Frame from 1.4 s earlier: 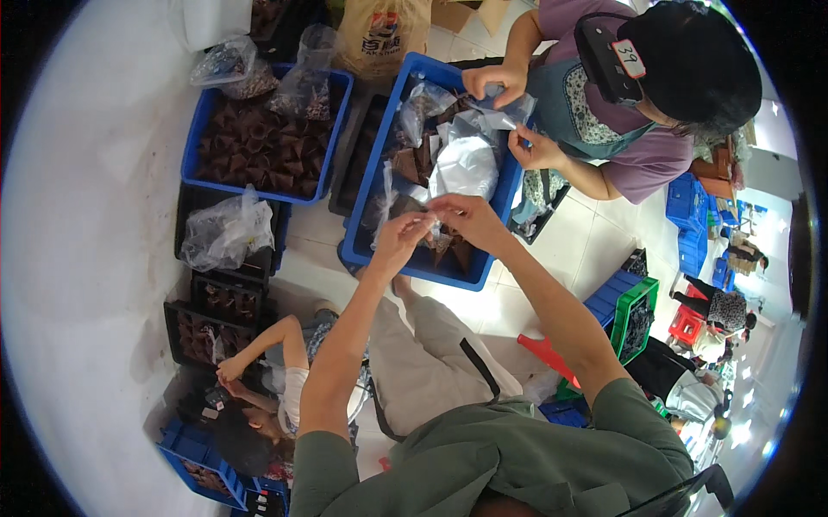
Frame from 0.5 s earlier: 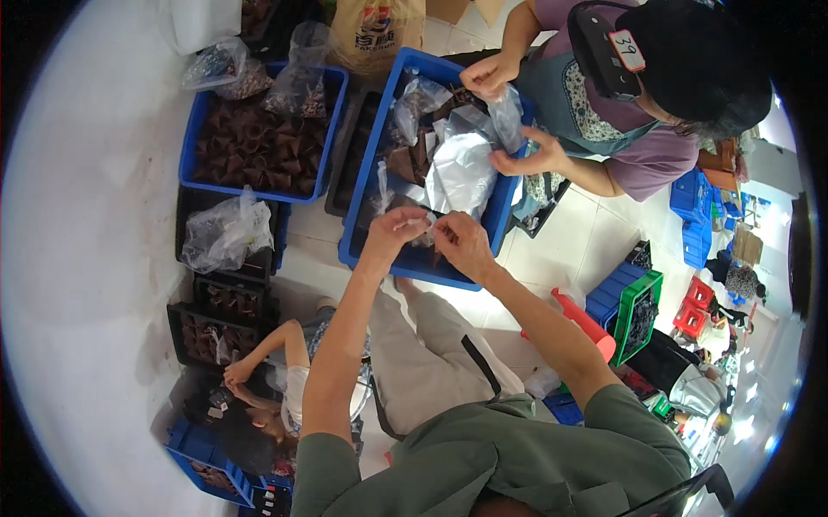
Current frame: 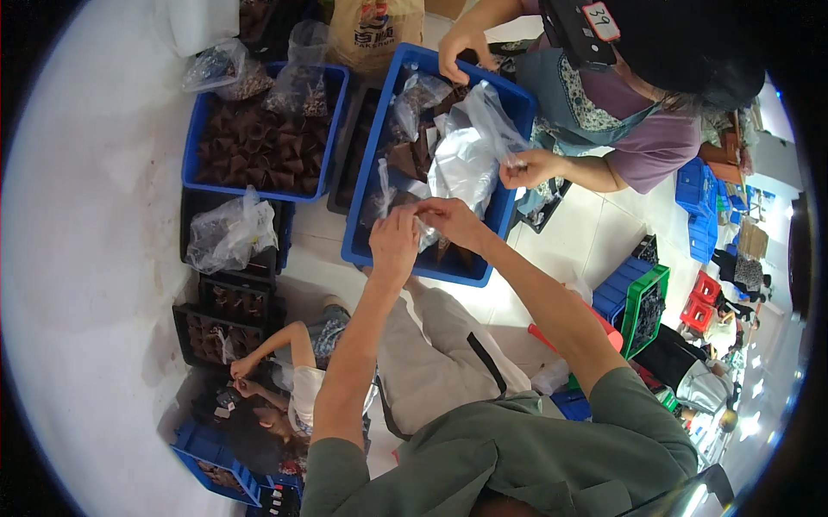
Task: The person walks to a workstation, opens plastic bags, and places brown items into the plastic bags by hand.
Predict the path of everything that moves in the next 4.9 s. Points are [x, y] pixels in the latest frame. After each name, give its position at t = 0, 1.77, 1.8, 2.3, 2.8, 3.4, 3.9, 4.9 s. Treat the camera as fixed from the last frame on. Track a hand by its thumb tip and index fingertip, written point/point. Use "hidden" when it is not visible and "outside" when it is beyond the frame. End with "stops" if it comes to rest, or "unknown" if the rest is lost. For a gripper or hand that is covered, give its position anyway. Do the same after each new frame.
clear plastic bag: hidden hidden hidden [451, 223] [505, 202] [483, 234] [444, 256] [420, 254]
stack of plastic bags: [463, 165] [468, 174] [470, 174] [464, 175] [461, 185] [441, 171] stops
left hand: [417, 223]/[420, 213] [450, 191]/[431, 184] [450, 190]/[431, 184] [445, 190]/[437, 208] [437, 182]/[420, 199] [474, 233]/[451, 213] [430, 242]/[437, 241] [419, 268]/[402, 256]
right hand: [426, 216]/[416, 208] [464, 224]/[472, 218] [462, 226]/[469, 220] [450, 223]/[458, 216] [532, 201]/[522, 205] [484, 271]/[484, 260] [458, 263]/[459, 223] [431, 272]/[434, 270]

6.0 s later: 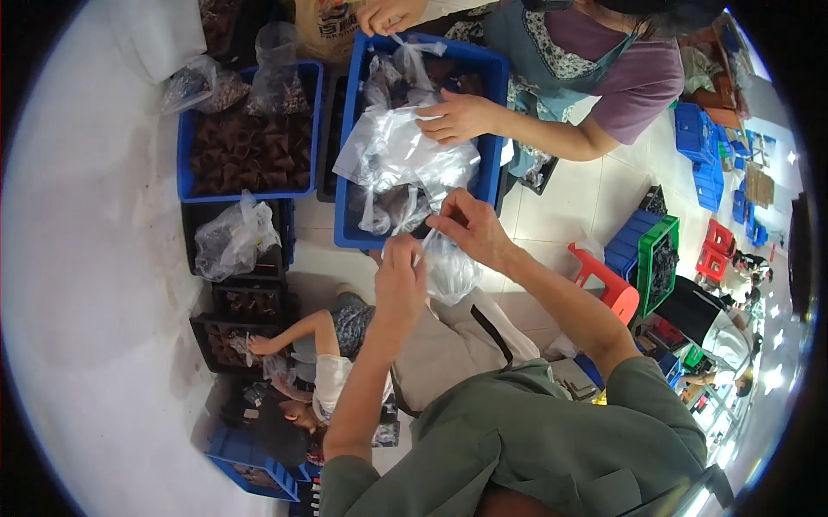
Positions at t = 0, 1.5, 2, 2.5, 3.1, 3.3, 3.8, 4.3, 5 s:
clear plastic bag: [448, 265] [423, 233] [427, 226] [423, 216] [424, 216] [428, 209] [424, 215] stops
brown cone-shaped item: hidden [416, 162] [417, 154] [442, 245] [435, 219] [433, 213] [423, 211] [429, 215] hidden
left hand: [423, 257]/[413, 244] [407, 268]/[401, 251] [409, 255]/[403, 234] [411, 256]/[397, 221] [433, 266]/[410, 226] [432, 256]/[411, 216] [419, 246]/[408, 200] [380, 243]/[373, 227] [427, 218]/[423, 200]
right hand: [435, 219]/[450, 214] [425, 178]/[407, 144] [427, 158]/[414, 130] [433, 218]/[416, 230] [440, 198]/[425, 203] [438, 202]/[428, 199] [455, 202]/[460, 180] [472, 208]/[472, 209] [446, 225]/[451, 220]

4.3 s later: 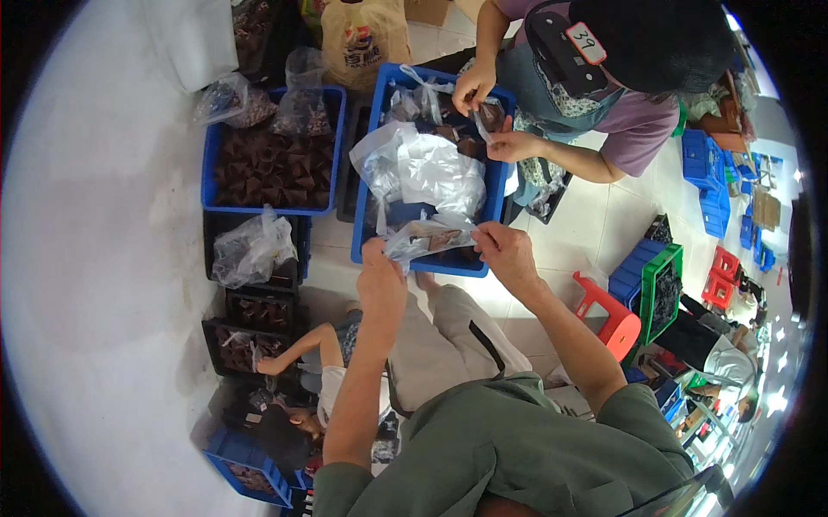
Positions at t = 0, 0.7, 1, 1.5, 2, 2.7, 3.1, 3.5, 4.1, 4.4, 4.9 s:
clear plastic bag: [430, 239] [420, 234] [417, 227] [413, 225] [418, 217] [415, 219] [425, 217] [430, 226] stops
clear plastic bag: hidden hidden hidden hidden hidden hidden hidden hidden [392, 162] [416, 171] [467, 230]
stack of plastic bags: [424, 168] [424, 168] [424, 168] [424, 168] [424, 168] [424, 168] [424, 168] [419, 157] [406, 180] [445, 195] [433, 167]
left hand: [393, 262]/[387, 246] [437, 241]/[434, 224] [441, 247]/[442, 231] [422, 235]/[425, 240] [426, 240]/[423, 235] [416, 242]/[418, 232] [392, 236]/[394, 233] [394, 244]/[385, 232] [369, 170]/[349, 164] [443, 188]/[447, 162] [448, 226]/[442, 186]
right hand: [478, 233]/[478, 234] [454, 248]/[458, 244] [441, 240]/[443, 235] [436, 234]/[434, 226] [438, 245]/[440, 244] [428, 236]/[419, 230] [449, 205]/[446, 199] [406, 177]/[409, 164] [437, 161]/[437, 158] [466, 186]/[464, 182] [499, 219]/[494, 209]

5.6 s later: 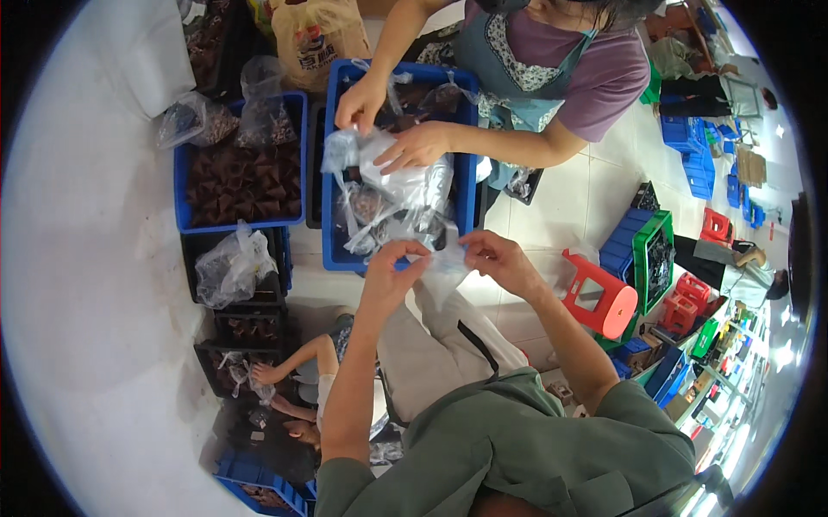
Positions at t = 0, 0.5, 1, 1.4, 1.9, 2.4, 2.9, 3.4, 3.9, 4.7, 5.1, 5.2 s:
clear plastic bag: [442, 269] [426, 281] [418, 264] [426, 276] [421, 273] [421, 274] [417, 274] [412, 273] [433, 287] [423, 296] [414, 287] [414, 288]
stack of plastic bags: [411, 174] [411, 174] [411, 174] [411, 174] [411, 174] [411, 174] [411, 174] [411, 174] [411, 174] [401, 175] [395, 161] [395, 161]
brown cone-shaped item: hidden hidden hidden hidden hidden hidden hidden hidden hidden [430, 236] [423, 223] [421, 220]
left hand: [426, 262]/[425, 257] [394, 255]/[375, 231] [422, 279]/[422, 280] [418, 271]/[416, 280] [415, 278]/[415, 278] [415, 278]/[417, 279] [414, 278]/[415, 277] [411, 280]/[409, 276] [408, 303]/[394, 294] [404, 325]/[408, 305] [400, 310]/[399, 295] [398, 310]/[396, 294]
right hand: [474, 260]/[468, 242] [431, 270]/[430, 266] [427, 292]/[439, 287] [425, 285]/[429, 283] [422, 286]/[429, 286] [423, 288]/[430, 283] [421, 289]/[430, 286] [425, 281]/[429, 277] [433, 258]/[435, 254] [412, 182]/[410, 175] [421, 246]/[408, 226] [419, 241]/[406, 224]

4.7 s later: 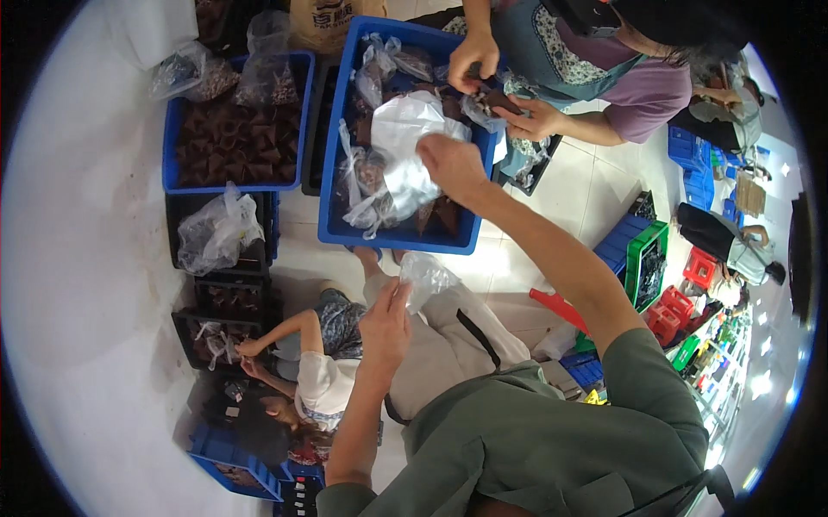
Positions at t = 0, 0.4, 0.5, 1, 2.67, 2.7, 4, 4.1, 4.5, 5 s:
clear plastic bag: [424, 278] [416, 267] [416, 268] [404, 259] [426, 238] [426, 238] [425, 233] [424, 231] [419, 232] [426, 230]
brown cone-shaped item: [437, 213] [429, 200] [427, 196] [435, 201] [434, 256] [432, 255] [427, 234] stops
left hand: [401, 307]/[408, 286] [398, 291]/[399, 275] [396, 291]/[396, 273] [395, 273]/[377, 250] [403, 252]/[395, 251] [403, 252]/[396, 251] [394, 244]/[387, 246] [397, 238]/[389, 242] [399, 266]/[381, 226] [410, 247]/[410, 220]
right hand: [424, 154]/[422, 147] [423, 224]/[412, 201] [422, 218]/[410, 199] [443, 218]/[435, 181] [434, 251]/[429, 251] [434, 248]/[430, 248] [456, 232]/[468, 236] [455, 235]/[467, 239] [460, 234]/[463, 231] [465, 234]/[464, 229]

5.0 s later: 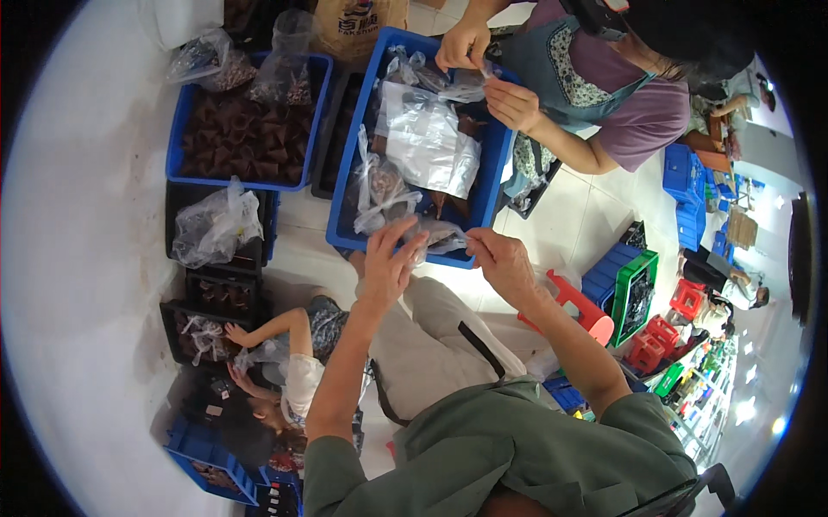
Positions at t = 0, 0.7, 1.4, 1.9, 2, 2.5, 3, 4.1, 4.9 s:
clear plastic bag: [436, 238] [440, 232] [430, 231] [427, 227] [428, 229] [430, 235] [410, 217] [417, 215] [408, 214]
left hand: [417, 253]/[422, 227] [450, 242]/[452, 230] [428, 215]/[428, 248] [430, 244]/[442, 233] [423, 241]/[432, 223] [411, 230]/[414, 222] [405, 232]/[402, 224] [389, 237]/[383, 238] [368, 238]/[353, 218]
right hand: [474, 245]/[472, 240] [448, 231]/[447, 226] [443, 223]/[444, 217] [430, 214]/[419, 206] [426, 218]/[416, 211] [425, 229]/[415, 221] [434, 225]/[430, 211] [444, 193]/[444, 200] [433, 247]/[440, 229]

